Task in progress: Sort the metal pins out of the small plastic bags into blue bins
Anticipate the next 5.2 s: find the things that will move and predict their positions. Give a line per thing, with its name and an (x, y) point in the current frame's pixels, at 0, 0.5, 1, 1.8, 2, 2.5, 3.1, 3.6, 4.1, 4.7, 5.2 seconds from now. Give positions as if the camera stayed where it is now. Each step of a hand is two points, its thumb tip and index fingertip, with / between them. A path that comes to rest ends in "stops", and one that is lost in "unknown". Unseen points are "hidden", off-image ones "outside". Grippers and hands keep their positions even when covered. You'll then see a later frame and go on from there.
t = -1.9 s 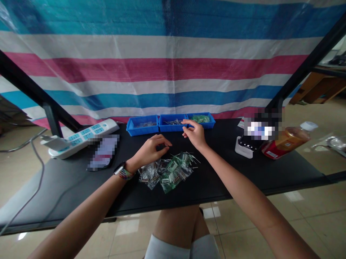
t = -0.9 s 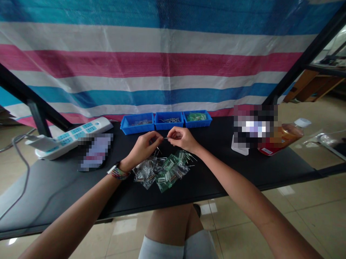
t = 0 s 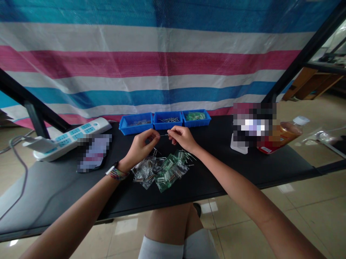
thin metal pin: (164, 135) (163, 135) (169, 127) hidden hidden hidden hidden hidden hidden hidden hidden
left hand: (160, 137)/(159, 140) (159, 136)/(158, 143) (160, 137)/(159, 144) (161, 155)/(167, 156) (162, 153)/(166, 153) (155, 149)/(157, 149) (162, 142)/(158, 140) (164, 140)/(161, 137) (161, 138)/(159, 137) (161, 137)/(157, 138) (159, 134)/(155, 140)
right hand: (165, 132)/(169, 135) (167, 136)/(170, 134) (171, 128)/(174, 128) (180, 122)/(178, 122) (178, 125)/(177, 125) (176, 127)/(175, 128) (160, 144)/(160, 142) (163, 142)/(161, 139) (166, 135)/(168, 138) (167, 131)/(170, 136) (164, 137)/(168, 135)

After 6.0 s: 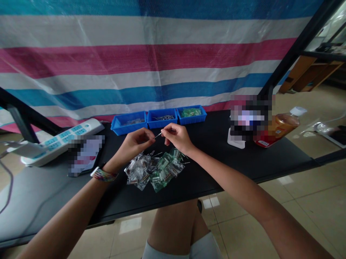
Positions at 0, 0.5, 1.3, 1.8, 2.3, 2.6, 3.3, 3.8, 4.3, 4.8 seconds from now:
thin metal pin: (158, 135) (156, 134) (171, 115) hidden hidden hidden hidden hidden hidden hidden
left hand: (158, 140)/(153, 140) (153, 134)/(151, 141) (153, 152)/(150, 153) (153, 154)/(153, 153) (158, 139)/(156, 142) (160, 139)/(155, 139) (154, 137)/(151, 140) (153, 134)/(150, 144) (153, 137)/(151, 141) (152, 133)/(151, 141)
right hand: (159, 130)/(163, 133) (158, 135)/(162, 134) (174, 121)/(173, 117) (170, 127)/(167, 127) (158, 141)/(157, 139) (157, 141)/(157, 139) (157, 133)/(162, 138) (158, 136)/(162, 134) stops

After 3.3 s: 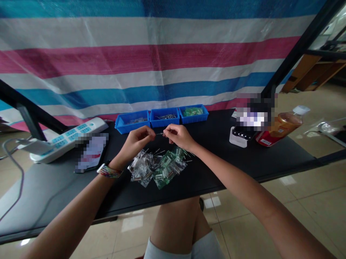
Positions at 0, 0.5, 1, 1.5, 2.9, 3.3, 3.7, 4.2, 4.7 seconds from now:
thin metal pin: hidden hidden hidden hidden hidden hidden (158, 138) (160, 130) (159, 133)
left hand: (157, 135)/(154, 138) (156, 132)/(153, 142) (156, 135)/(154, 139) (155, 131)/(154, 139) (150, 150)/(147, 151) (154, 141)/(154, 142) (161, 137)/(155, 138) (159, 136)/(154, 134) (157, 132)/(154, 137)
right hand: (161, 132)/(165, 136) (161, 134)/(165, 132) (160, 131)/(165, 134) (161, 133)/(165, 132) (177, 121)/(173, 122) (173, 125)/(170, 126) (159, 141)/(160, 137) (162, 129)/(166, 133) (161, 132)/(164, 131)

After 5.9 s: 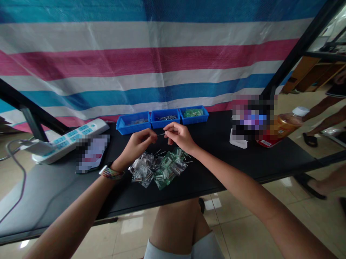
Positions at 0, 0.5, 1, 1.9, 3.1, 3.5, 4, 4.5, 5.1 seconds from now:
thin metal pin: (161, 135) (161, 133) (175, 115) hidden hidden hidden hidden hidden hidden
thin metal pin: hidden hidden hidden (161, 138) (159, 135) (160, 134) (160, 133) (164, 127) hidden
left hand: (157, 135)/(155, 141) (158, 132)/(156, 142) (158, 151)/(157, 150) (160, 138)/(159, 140) (155, 134)/(153, 145) (158, 136)/(156, 139) (157, 133)/(155, 141) (157, 135)/(157, 141) (164, 153)/(163, 151)
right hand: (163, 133)/(165, 131) (163, 134)/(166, 132) (178, 118)/(178, 116) (163, 141)/(161, 139) (161, 135)/(164, 134) (161, 131)/(165, 136) (164, 132)/(165, 131) (169, 126)/(171, 126) (167, 131)/(166, 133)

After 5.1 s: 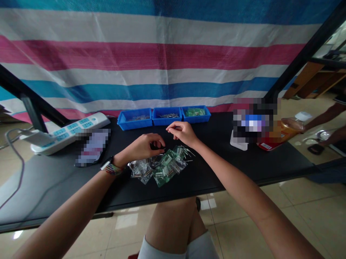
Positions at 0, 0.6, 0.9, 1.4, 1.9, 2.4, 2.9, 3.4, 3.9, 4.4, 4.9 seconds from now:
left hand: (164, 150)/(164, 148) (164, 138)/(162, 137) (165, 138)/(161, 136) (160, 134)/(157, 135) (160, 132)/(156, 135) (160, 133)/(157, 136) (159, 132)/(156, 138) (159, 130)/(156, 138) (158, 133)/(156, 136) (160, 134)/(159, 140) (157, 151)/(157, 152)
right hand: (169, 129)/(168, 131) (163, 139)/(164, 134) (163, 138)/(165, 136) (164, 129)/(168, 134) (164, 130)/(167, 131) (163, 131)/(166, 133) (163, 129)/(166, 133) (163, 132)/(167, 132) (163, 130)/(166, 132) (167, 130)/(171, 130) (181, 117)/(178, 115)

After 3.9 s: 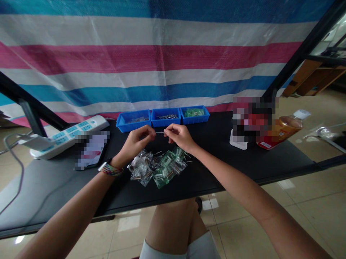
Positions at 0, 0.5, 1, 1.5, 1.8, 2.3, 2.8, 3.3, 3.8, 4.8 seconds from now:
thin metal pin: hidden hidden hidden (160, 137) (160, 135) (160, 132) (160, 133) (161, 132) (161, 134) (174, 119)
left hand: (156, 135)/(155, 138) (159, 136)/(158, 141) (157, 153)/(157, 154) (161, 139)/(159, 139) (160, 137)/(157, 136) (157, 136)/(154, 136) (156, 134)/(154, 139) (157, 135)/(154, 138) (157, 134)/(154, 139) (141, 142)/(142, 141)
right hand: (162, 131)/(165, 134) (165, 132)/(170, 131) (180, 118)/(177, 116) (162, 139)/(162, 138) (162, 136)/(163, 136) (163, 131)/(166, 135) (164, 134)/(167, 132) (162, 131)/(167, 132) (162, 129)/(167, 133) (176, 120)/(178, 122)

